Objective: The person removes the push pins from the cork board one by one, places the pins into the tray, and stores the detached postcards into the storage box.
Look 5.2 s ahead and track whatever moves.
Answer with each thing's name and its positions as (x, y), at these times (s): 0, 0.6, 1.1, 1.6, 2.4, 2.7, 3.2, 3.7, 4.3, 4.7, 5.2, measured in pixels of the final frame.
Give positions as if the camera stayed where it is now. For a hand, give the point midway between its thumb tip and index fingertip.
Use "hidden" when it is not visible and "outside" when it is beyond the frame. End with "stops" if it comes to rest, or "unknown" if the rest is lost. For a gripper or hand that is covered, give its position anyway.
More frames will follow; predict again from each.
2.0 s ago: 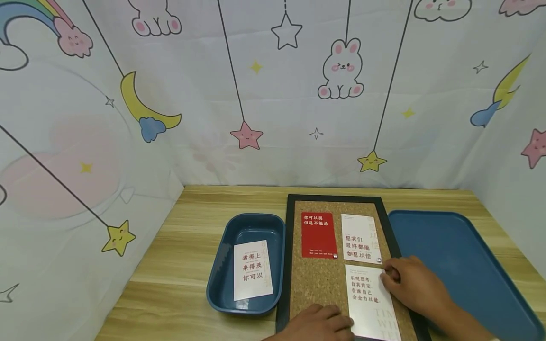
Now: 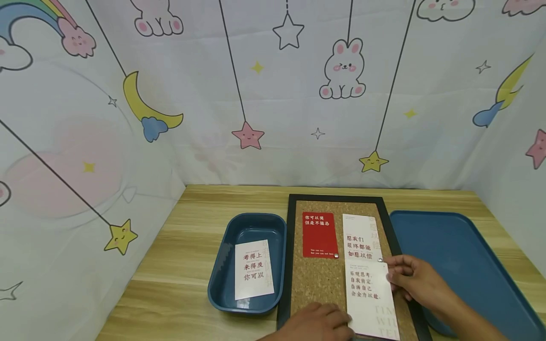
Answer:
white postcard with four lines of red text: (372, 299) (369, 296) (366, 294) (360, 290) (355, 288) (351, 287) (347, 285) (343, 284) (337, 283) (335, 282) (331, 281)
left hand: outside (333, 325) (320, 307) (310, 297) (300, 292) (297, 292) (290, 288) (285, 286) (280, 283) (274, 280) (268, 277)
right hand: (379, 267) (378, 265) (375, 263) (370, 260) (365, 258) (362, 257) (357, 255) (354, 255) (349, 252) stops

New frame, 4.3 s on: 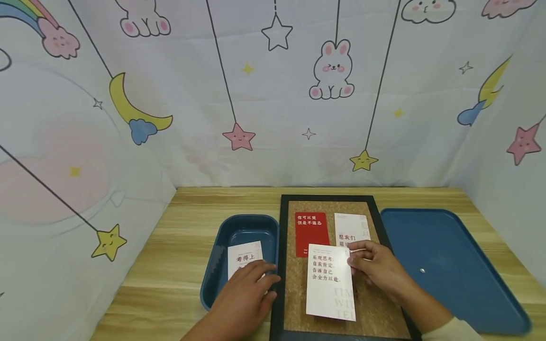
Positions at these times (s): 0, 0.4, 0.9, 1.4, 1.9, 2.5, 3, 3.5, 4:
white postcard with four lines of red text: (330, 281) (328, 280) (324, 280) (321, 279) (319, 279) (315, 278) (311, 279) stops
left hand: (273, 284) (267, 281) (261, 278) (252, 273) (241, 271) (238, 271) (225, 263) (216, 260) (207, 259)
right hand: (341, 251) (339, 250) (337, 250) (335, 250) (333, 250) (329, 249) (325, 249) stops

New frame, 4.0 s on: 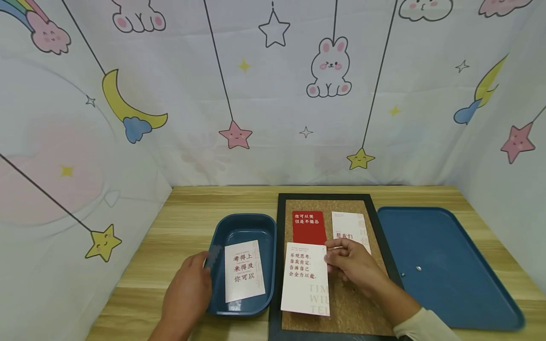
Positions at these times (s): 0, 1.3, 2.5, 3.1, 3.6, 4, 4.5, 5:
white postcard with four lines of red text: (305, 278) (294, 278) (281, 275) (274, 277) (269, 276) (265, 276) (259, 277) (253, 274)
right hand: (320, 249) (311, 249) (301, 246) (297, 245) (293, 245) (290, 245) (286, 244) (282, 243)

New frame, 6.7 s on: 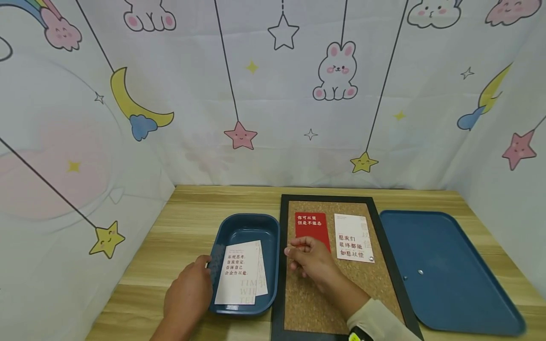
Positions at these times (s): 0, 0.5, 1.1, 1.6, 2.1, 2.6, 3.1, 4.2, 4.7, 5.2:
left hand: (205, 264) (205, 264) (209, 262) (222, 260) (252, 262) (276, 266) (286, 269) (293, 268) (297, 267) (298, 268)
right hand: (283, 245) (287, 245) (294, 245) (302, 244) (309, 243) (315, 244) (320, 244) (321, 251) stops

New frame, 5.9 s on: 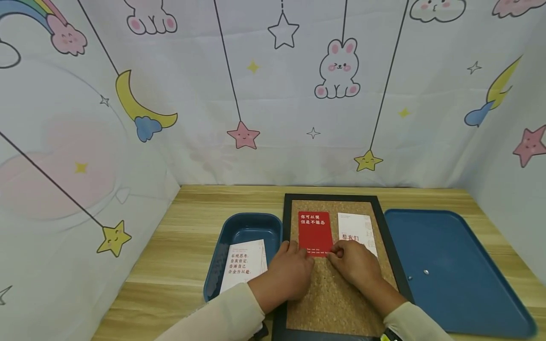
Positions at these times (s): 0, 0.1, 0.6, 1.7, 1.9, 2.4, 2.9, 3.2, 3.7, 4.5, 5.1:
small silver push pin: hidden hidden hidden hidden hidden hidden (336, 251) (340, 251) (350, 251) (364, 252) (372, 254)
right hand: (324, 253) (324, 253) (325, 254) (326, 256) (327, 256) (327, 254) (330, 251) (335, 251) (344, 251) (358, 253) (366, 254)

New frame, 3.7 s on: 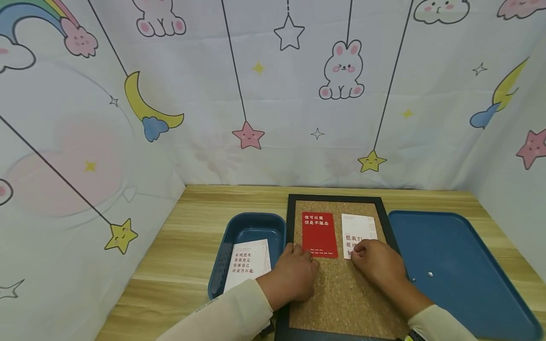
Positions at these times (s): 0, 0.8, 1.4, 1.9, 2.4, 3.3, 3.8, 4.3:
small silver push pin: (353, 252) (367, 253) (376, 254) (380, 254) (387, 254) hidden hidden hidden
right hand: (348, 252) (362, 254) (370, 255) (374, 255) (380, 255) (393, 255) (398, 255) (399, 255)

